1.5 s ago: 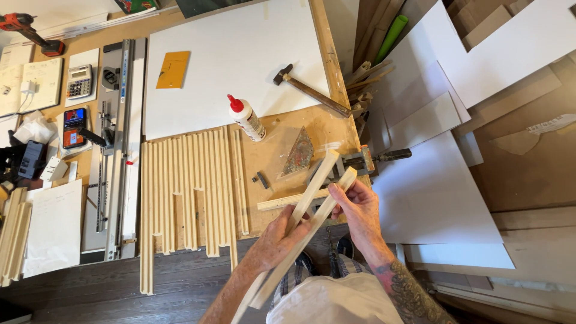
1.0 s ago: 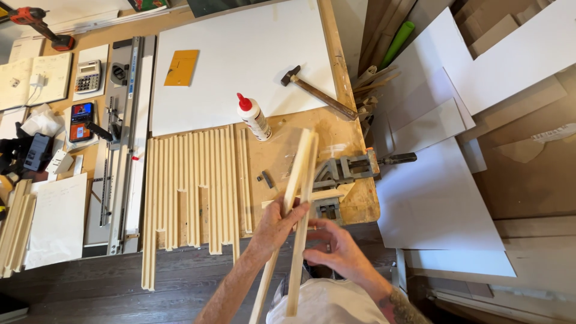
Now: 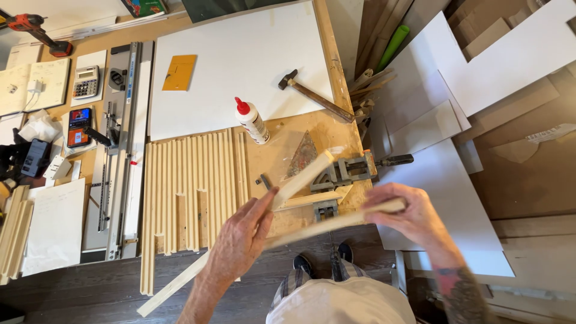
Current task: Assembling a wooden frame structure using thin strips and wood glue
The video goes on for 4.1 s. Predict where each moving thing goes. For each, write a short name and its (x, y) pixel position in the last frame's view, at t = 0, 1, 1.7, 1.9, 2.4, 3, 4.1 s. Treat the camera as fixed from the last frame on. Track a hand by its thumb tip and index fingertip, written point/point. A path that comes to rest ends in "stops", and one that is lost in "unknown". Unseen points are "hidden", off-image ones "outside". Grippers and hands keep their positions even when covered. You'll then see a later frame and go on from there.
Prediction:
long wooden frame strip: (238, 234) (245, 256) (255, 259) (272, 230) (310, 166) (321, 164) (294, 154)
short wooden frame strip: (328, 225) (281, 239) (286, 242) (294, 204) (302, 131) (305, 129) (323, 188)
left hand: (270, 216)/(274, 190) (300, 236)/(295, 205) (298, 237)/(307, 207) (307, 198)/(307, 172) (315, 112)/(292, 94) (319, 107)/(294, 91) (280, 100)/(248, 89)
right hand: (367, 220)/(365, 202) (329, 202)/(328, 192) (326, 196)/(326, 189) (333, 177)/(330, 177) (319, 189)/(317, 184) (324, 187)/(330, 186) (348, 244)/(352, 251)

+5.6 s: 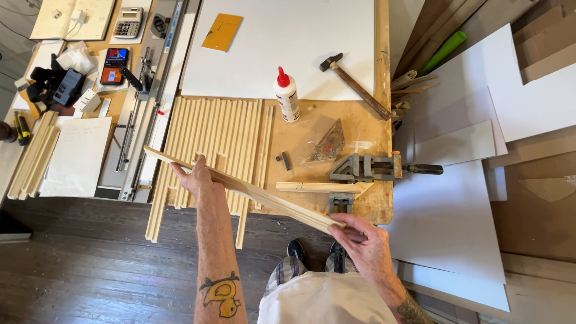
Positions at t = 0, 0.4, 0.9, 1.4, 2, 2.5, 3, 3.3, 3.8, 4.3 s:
long wooden frame strip: (241, 187) (242, 189) (235, 187) (189, 230) (215, 257) (255, 252) (266, 244) (266, 243) (273, 237) (239, 215)
short wooden frame strip: (272, 199) (271, 198) (267, 195) (239, 220) (250, 242) (272, 237) (290, 227) (286, 228) (272, 240) (262, 237)
left hand: (205, 159)/(172, 165) (203, 159)/(174, 166) (195, 156)/(160, 166) (294, 223)/(315, 215) (308, 245)/(314, 231) (324, 240)/(327, 223) (344, 233)/(344, 218) (337, 229)/(339, 214) (325, 238)/(330, 222) (326, 241)/(335, 236)
right hand: (331, 233)/(332, 220) (330, 231)/(333, 215) (333, 229)/(333, 213) (337, 227)/(330, 209) (335, 232)/(331, 216) (344, 221)/(341, 221) (359, 226)/(350, 222) (357, 225)/(351, 215) (372, 223)/(375, 216) (363, 223)/(360, 218)

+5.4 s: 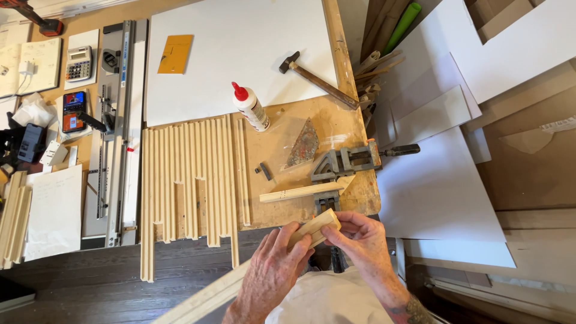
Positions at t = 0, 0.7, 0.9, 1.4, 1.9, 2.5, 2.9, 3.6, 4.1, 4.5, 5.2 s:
long wooden frame strip: (236, 284) (251, 287) (253, 286) (253, 284) (255, 285) (241, 270) (254, 200) (262, 209) (270, 226) (264, 239) (240, 216)
short wooden frame strip: (256, 264) (271, 265) (273, 264) (274, 263) (276, 264) (268, 260) (286, 202) (291, 216) (295, 233) (295, 234) (280, 221)
left hand: (311, 250)/(307, 239) (310, 248)/(302, 238) (311, 246)/(303, 238) (314, 243)/(306, 236) (315, 244)/(308, 236) (315, 233)/(313, 222) (333, 200)/(335, 196) (343, 202)/(342, 193) (346, 214)/(345, 196) (343, 215)/(340, 206) (335, 219)/(343, 210)
right hand: (324, 231)/(324, 218) (317, 224)/(320, 213) (319, 222)/(321, 211) (322, 221)/(324, 211) (322, 222)/(326, 211) (331, 217)/(332, 204) (365, 191)/(361, 188) (360, 192)/(360, 189) (357, 197)/(356, 197) (357, 198)/(357, 200) (355, 204)/(351, 198)

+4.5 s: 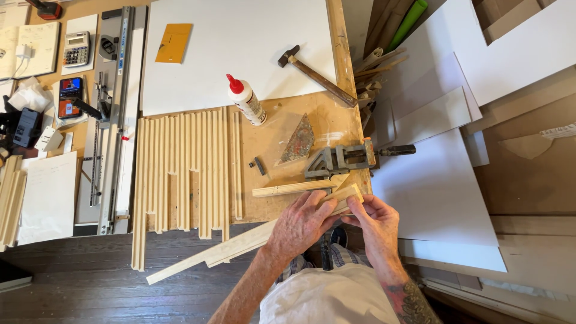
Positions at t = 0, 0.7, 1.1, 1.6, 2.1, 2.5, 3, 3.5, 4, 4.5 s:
long wooden frame strip: (254, 236) (231, 211) (252, 192) (228, 153) (304, 122) (317, 118) (331, 115) (312, 116) (233, 226) (228, 229)
short wooden frame strip: (285, 232) (271, 218) (274, 211) (264, 233) (259, 252) (256, 248) (255, 247) (253, 248) (249, 241) (257, 246)
left hand: (334, 214)/(332, 205) (326, 218)/(334, 210) (323, 235)/(326, 226) (304, 248)/(314, 241) (297, 245)/(304, 243) (297, 242)/(304, 239) (298, 241)/(302, 237) (296, 245)/(304, 240) (303, 256)/(310, 241) (305, 255)/(315, 237)
right hand: (350, 198)/(349, 200) (348, 204)/(344, 197) (341, 222)/(327, 222) (330, 232)/(317, 211) (338, 221)/(335, 184) (338, 216)/(339, 179) (338, 211)/(342, 174) (340, 215)/(338, 182) (327, 235)/(309, 226) (319, 248)/(309, 237)

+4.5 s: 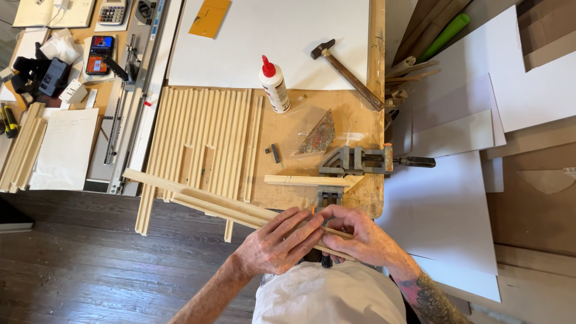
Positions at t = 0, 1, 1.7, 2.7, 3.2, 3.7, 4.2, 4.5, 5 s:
long wooden frame strip: (238, 206) (244, 264) (210, 267) (181, 253) (187, 241) (185, 242) (178, 246) (175, 248) (192, 244)
short wooden frame strip: (263, 227) (269, 259) (236, 257) (205, 244) (211, 232) (210, 233) (205, 237) (201, 237) (201, 240)
left hand: (309, 244)/(321, 228) (310, 238)/(311, 222) (281, 237)/(274, 220) (255, 228)/(242, 211) (258, 217)/(246, 201) (259, 217)/(246, 202) (249, 222)/(237, 204) (240, 219)/(230, 203) (217, 234)/(206, 220)
right hand: (322, 240)/(314, 228) (327, 223)/(331, 210) (289, 213)/(292, 208) (249, 201)/(253, 195) (253, 190)/(258, 185) (254, 189)/(258, 186) (239, 199)/(248, 178) (244, 189)/(248, 177) (288, 86)/(266, 83)

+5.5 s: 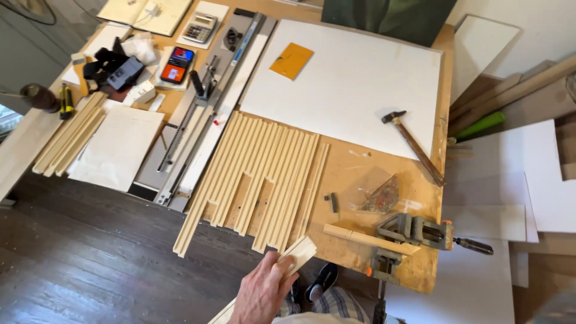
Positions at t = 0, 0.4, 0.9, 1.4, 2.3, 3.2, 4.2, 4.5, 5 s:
long wooden frame strip: (236, 306) (225, 315) (238, 314) (238, 312) (241, 313) (241, 311) (229, 319) outside (212, 323)
short wooden frame strip: (257, 295) (252, 299) (266, 315) (268, 319) (269, 319) (270, 318) (250, 315) (239, 322) outside
white glue bottle with red nozzle: (391, 166) (462, 207) (464, 224) (463, 225) (457, 218) (450, 206) (356, 145) (345, 134) (319, 140)
left hand: (295, 277)/(291, 261) (299, 282)/(294, 269) (315, 306)/(312, 283) (318, 313)/(316, 290) (317, 316)/(315, 292) (316, 315)/(315, 293) (277, 305)/(272, 285) (275, 307)/(268, 289) outside/(272, 304)
right hand: (452, 151)/(456, 146) (437, 219)/(442, 192) (492, 227)/(437, 192) (506, 236)/(444, 191) (512, 226)/(443, 184) (502, 212)/(436, 169) (346, 150)/(350, 146) (341, 143)/(340, 140) (336, 251)/(315, 241)

